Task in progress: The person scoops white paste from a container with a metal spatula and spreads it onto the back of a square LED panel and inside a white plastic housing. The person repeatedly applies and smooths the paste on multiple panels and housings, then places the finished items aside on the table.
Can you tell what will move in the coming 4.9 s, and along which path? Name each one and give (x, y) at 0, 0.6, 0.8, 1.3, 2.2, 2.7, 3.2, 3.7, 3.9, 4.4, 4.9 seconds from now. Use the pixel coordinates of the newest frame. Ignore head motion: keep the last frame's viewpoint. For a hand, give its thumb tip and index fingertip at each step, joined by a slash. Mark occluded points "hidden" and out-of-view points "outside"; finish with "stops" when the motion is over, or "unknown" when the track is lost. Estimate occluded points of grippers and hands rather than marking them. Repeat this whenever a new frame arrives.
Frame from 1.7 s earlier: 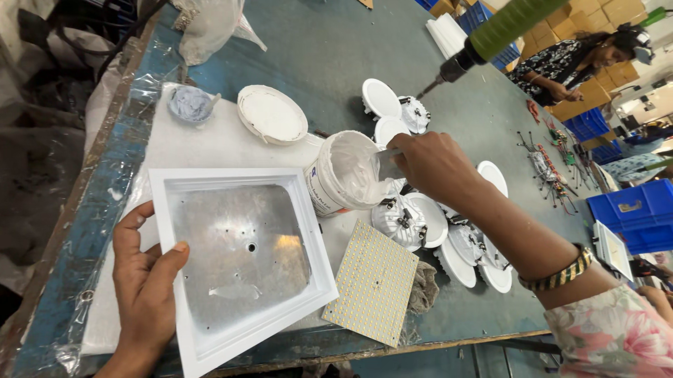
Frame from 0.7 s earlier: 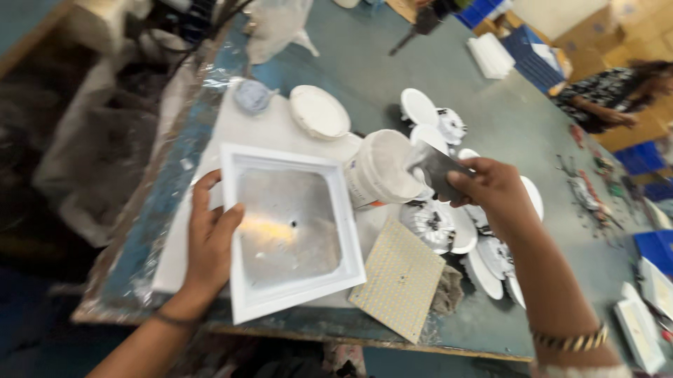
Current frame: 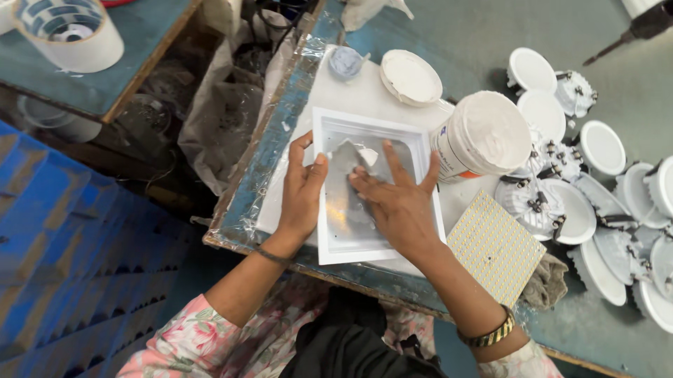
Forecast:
square white light housing: (373, 187) (372, 187) (373, 188) (376, 191) (373, 192) (358, 177) (358, 183) (362, 179) (362, 179) (360, 177) (352, 203)
metal spatula: (350, 168) (359, 202) (362, 206) (403, 210) (406, 187) (406, 198) (406, 224) (405, 228) (445, 233) (622, 149) (495, 113)
left hand: (322, 159)/(320, 135) (321, 163)/(319, 139) (322, 163)/(319, 139) (327, 165)/(323, 138) (333, 168)/(319, 136) (315, 165)/(318, 137) (317, 173)/(313, 143) (325, 172)/(317, 142) (326, 171)/(317, 141) (326, 178)/(301, 131) (308, 194)/(284, 158)
right hand: (366, 196)/(351, 179) (389, 226)/(363, 213) (395, 229)/(368, 218) (414, 211)/(412, 200) (416, 199)/(401, 184) (412, 229)/(402, 208) (404, 233)/(408, 214) (408, 242)/(405, 217) (453, 248)/(443, 222) (619, 157)/(604, 144) (504, 119)/(502, 111)

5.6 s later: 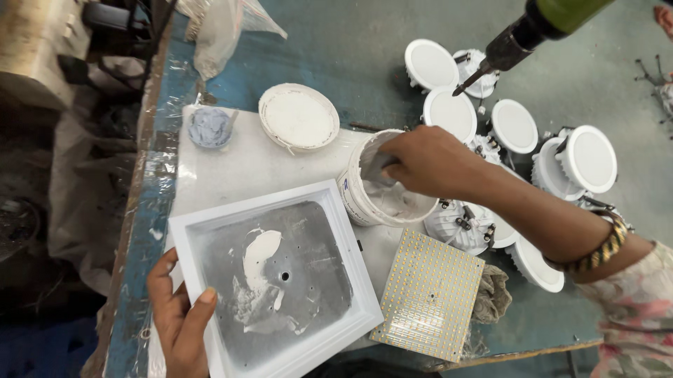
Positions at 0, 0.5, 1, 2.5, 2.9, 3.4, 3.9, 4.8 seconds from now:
square white light housing: (276, 281) (279, 289) (281, 282) (281, 280) (278, 279) (263, 367) outside outside
metal spatula: (381, 167) (454, 154) (458, 137) (321, 273) (327, 287) (355, 294) (332, 258) outside
left hand: (211, 294)/(177, 251) (221, 290)/(189, 230) (214, 285)/(225, 242) (221, 300)/(231, 254) (219, 306)/(224, 258) outside/(198, 356) outside outside/(211, 359)
right hand: (391, 172)/(388, 163) (461, 161)/(459, 151) (466, 148)/(466, 136) (349, 294)/(314, 280) (352, 306)/(324, 293) (350, 305)/(344, 275) (332, 270)/(320, 238) outside

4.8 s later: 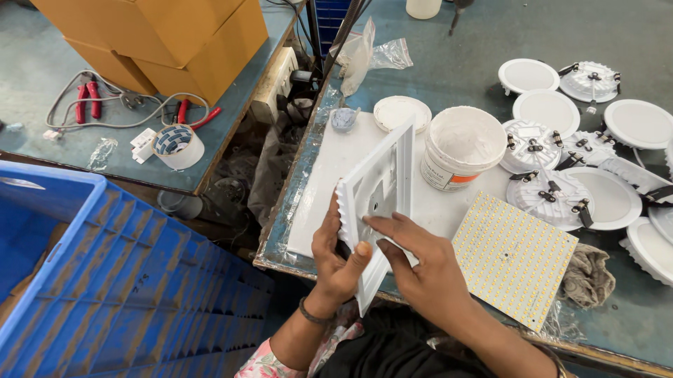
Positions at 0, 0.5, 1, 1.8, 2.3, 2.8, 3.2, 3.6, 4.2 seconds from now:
square white light housing: (376, 208) (363, 225) (369, 231) (372, 225) (361, 227) (357, 228) (348, 227) (353, 230) (346, 228)
metal spatula: (381, 233) (350, 207) (325, 194) (341, 295) (355, 281) (326, 279) (345, 274) (379, 284) (309, 234)
left hand: (368, 242)/(341, 190) (320, 230)/(325, 191) (319, 234)/(328, 196) (312, 214)/(329, 190) (312, 204)/(331, 185) (320, 201)/(338, 182) (317, 201)/(330, 181) (317, 197)/(329, 195) (307, 187)/(324, 185)
right hand: (383, 243)/(367, 220) (367, 215)/(334, 189) (349, 214)/(321, 189) (357, 304)/(335, 274) (374, 296)/(341, 281) (336, 285)/(311, 281) (370, 279)/(337, 279) (404, 291)/(369, 284) (329, 236)/(305, 240)

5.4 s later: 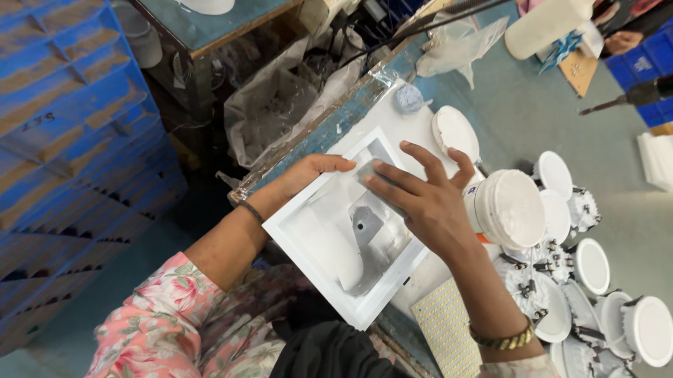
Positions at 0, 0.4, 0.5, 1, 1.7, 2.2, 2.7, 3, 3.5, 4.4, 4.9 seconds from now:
square white light housing: (357, 228) (357, 226) (359, 231) (357, 232) (361, 231) (359, 231) (360, 229) (353, 220) (362, 221) (379, 261) (382, 255)
metal spatula: (375, 180) (388, 198) (401, 218) (365, 200) (380, 183) (398, 211) (421, 250) (439, 226) (449, 269) (432, 235) (407, 265)
left hand: (349, 166)/(363, 172) (349, 170)/(361, 173) (352, 172)/(363, 176) (349, 172)/(360, 177) (352, 171)/(363, 175) (348, 180)/(363, 182) (345, 178)/(355, 179) (323, 181)/(327, 180) (325, 220)/(337, 189) (342, 274)/(360, 220) (344, 267)/(359, 223)
right hand: (399, 191)/(368, 178) (419, 208)/(380, 193) (415, 225)/(387, 209) (381, 207)/(359, 191) (410, 193)/(371, 181) (427, 225)/(391, 208) (446, 260)/(415, 243) (448, 254)/(444, 224) (445, 273)/(448, 250) (429, 259)/(442, 227) (408, 291)/(414, 260)

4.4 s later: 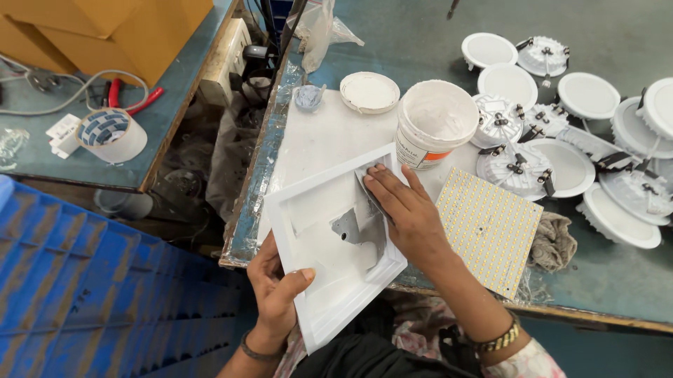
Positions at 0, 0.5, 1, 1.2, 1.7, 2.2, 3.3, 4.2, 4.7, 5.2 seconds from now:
square white light housing: (336, 242) (340, 234) (341, 228) (339, 228) (354, 238) (366, 238) (369, 230) (367, 230) (354, 195) (363, 206)
metal spatula: (371, 187) (380, 224) (382, 250) (389, 258) (369, 228) (382, 202) (385, 232) (395, 278) (435, 208) (408, 196)
left hand: (306, 275)/(302, 222) (305, 268)/(304, 224) (304, 262)/(304, 220) (305, 257)/(304, 216) (318, 263)/(316, 216) (335, 262)/(330, 206) (336, 254)/(336, 205) (331, 248)/(329, 199) (329, 251)/(307, 210) (347, 303)/(317, 269)
right hand: (390, 206)/(369, 176) (400, 242)/(379, 216) (405, 276)/(380, 250) (412, 281)/(388, 253) (397, 251)/(371, 220) (417, 240)/(388, 204) (413, 271)/(390, 227) (430, 310)/(392, 277) (436, 213)/(429, 191) (416, 229)/(415, 184)

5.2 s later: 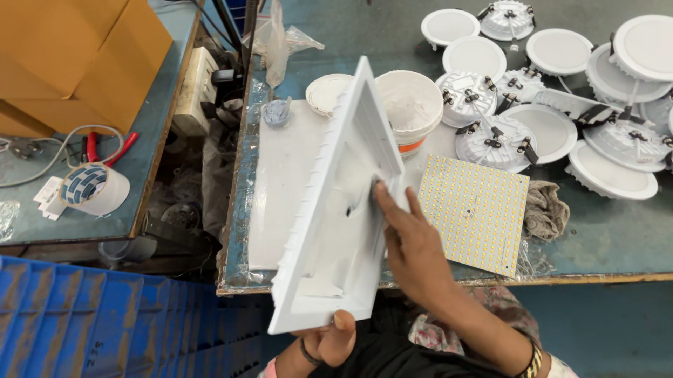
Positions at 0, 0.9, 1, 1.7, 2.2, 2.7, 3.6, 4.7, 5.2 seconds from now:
square white light housing: (342, 210) (315, 196) (309, 194) (296, 185) (322, 201) (328, 213) (313, 224) (293, 247) (291, 247)
metal spatula: (375, 195) (342, 244) (340, 280) (360, 238) (303, 240) (288, 204) (324, 272) (355, 267) (333, 252)
left hand: (343, 312)/(306, 283) (317, 282)/(291, 264) (310, 280)/(285, 262) (270, 250)/(257, 224) (259, 238)/(276, 204) (274, 231)/(288, 201) (250, 235)/(272, 221) (208, 250)/(241, 226) (203, 258)/(238, 231)
right hand: (391, 227)/(378, 182) (360, 269)/(342, 221) (359, 299)/(333, 250) (356, 251)/(333, 225) (338, 273)/(299, 246) (328, 212)/(285, 195) (361, 285)/(318, 277) (385, 269)/(346, 268) (380, 267)/(324, 259)

